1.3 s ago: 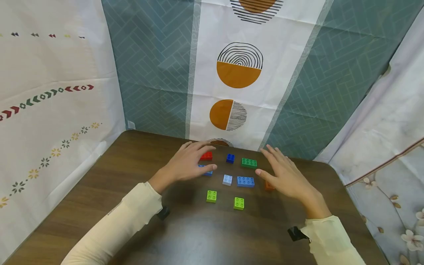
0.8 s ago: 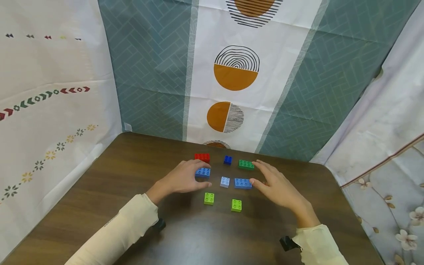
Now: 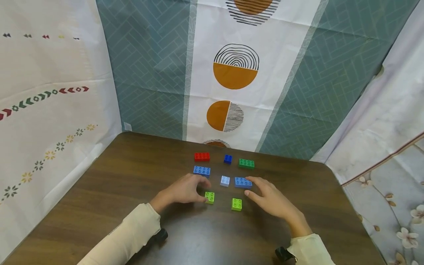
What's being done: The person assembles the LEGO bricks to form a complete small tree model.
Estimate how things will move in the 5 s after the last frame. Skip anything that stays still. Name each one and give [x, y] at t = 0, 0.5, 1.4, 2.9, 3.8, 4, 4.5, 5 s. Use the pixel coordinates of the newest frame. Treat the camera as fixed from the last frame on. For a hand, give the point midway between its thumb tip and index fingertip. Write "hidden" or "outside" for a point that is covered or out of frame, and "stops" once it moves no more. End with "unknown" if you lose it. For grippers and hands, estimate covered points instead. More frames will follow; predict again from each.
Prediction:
lime green 2x2 brick: [209, 197] [209, 197] [211, 197] [217, 200] [218, 203] stops
lime green 2x2 brick: [237, 204] [237, 204] [236, 203] [223, 196] [219, 196] stops
left hand: [206, 195] [205, 199] [206, 199] [214, 201] [217, 199] stops
right hand: [244, 185] [240, 197] [238, 205] [223, 199] [220, 199] stops

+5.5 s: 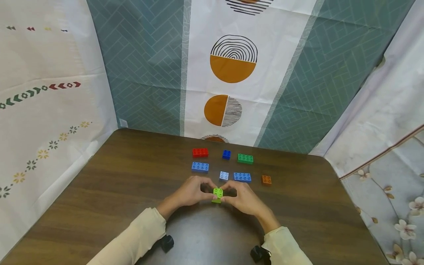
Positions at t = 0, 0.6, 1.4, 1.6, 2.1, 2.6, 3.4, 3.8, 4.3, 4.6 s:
orange 2x2 brick: [266, 180] [266, 179] [266, 179] [267, 179] [266, 179] [249, 176] [223, 187] [219, 190] stops
right hand: [218, 196] [235, 182] [268, 177] [268, 179] [267, 180] [251, 179] [223, 189] [220, 191] stops

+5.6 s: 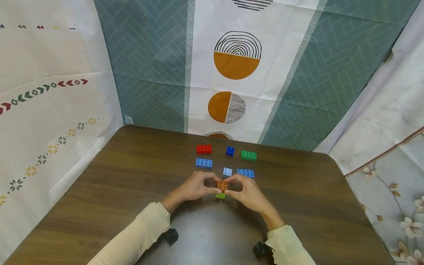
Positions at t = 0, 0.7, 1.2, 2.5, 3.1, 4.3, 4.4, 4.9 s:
long light blue brick: [204, 163] [204, 163] [204, 163] [207, 165] [212, 173] [214, 180] stops
left hand: [219, 189] [218, 186] [204, 163] [206, 165] [210, 174] [213, 181] stops

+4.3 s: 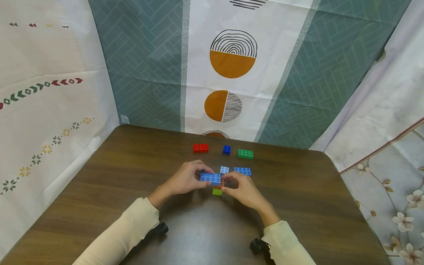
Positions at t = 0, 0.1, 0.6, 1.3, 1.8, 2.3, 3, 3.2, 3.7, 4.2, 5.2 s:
right hand: [219, 185] [219, 185] [219, 184] [219, 184] [219, 184] [219, 184] [219, 184] [219, 184] [219, 184] [226, 176] [238, 171]

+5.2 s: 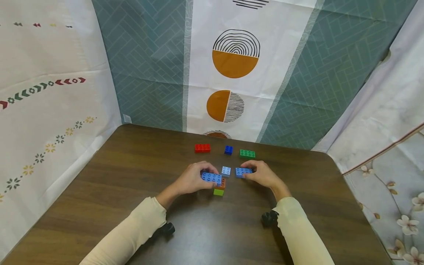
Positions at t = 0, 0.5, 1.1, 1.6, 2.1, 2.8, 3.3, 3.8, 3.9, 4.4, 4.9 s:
long light blue brick: [244, 172] [244, 172] [245, 173] [238, 177] [232, 180] stops
right hand: [240, 171] [239, 173] [241, 173] [232, 178] [226, 180] stops

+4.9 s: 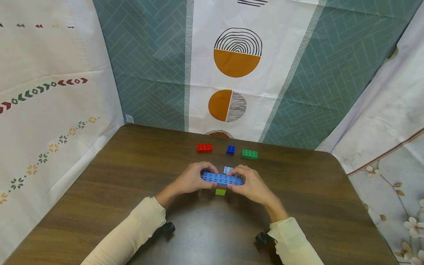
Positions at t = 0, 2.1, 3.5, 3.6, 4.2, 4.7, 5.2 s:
green 2x4 brick: [250, 154] [249, 154] [239, 156] [237, 157] [225, 170] [220, 175] [220, 175]
right hand: [225, 181] [252, 154] [243, 157] [240, 159] [229, 171] [224, 177] [224, 178]

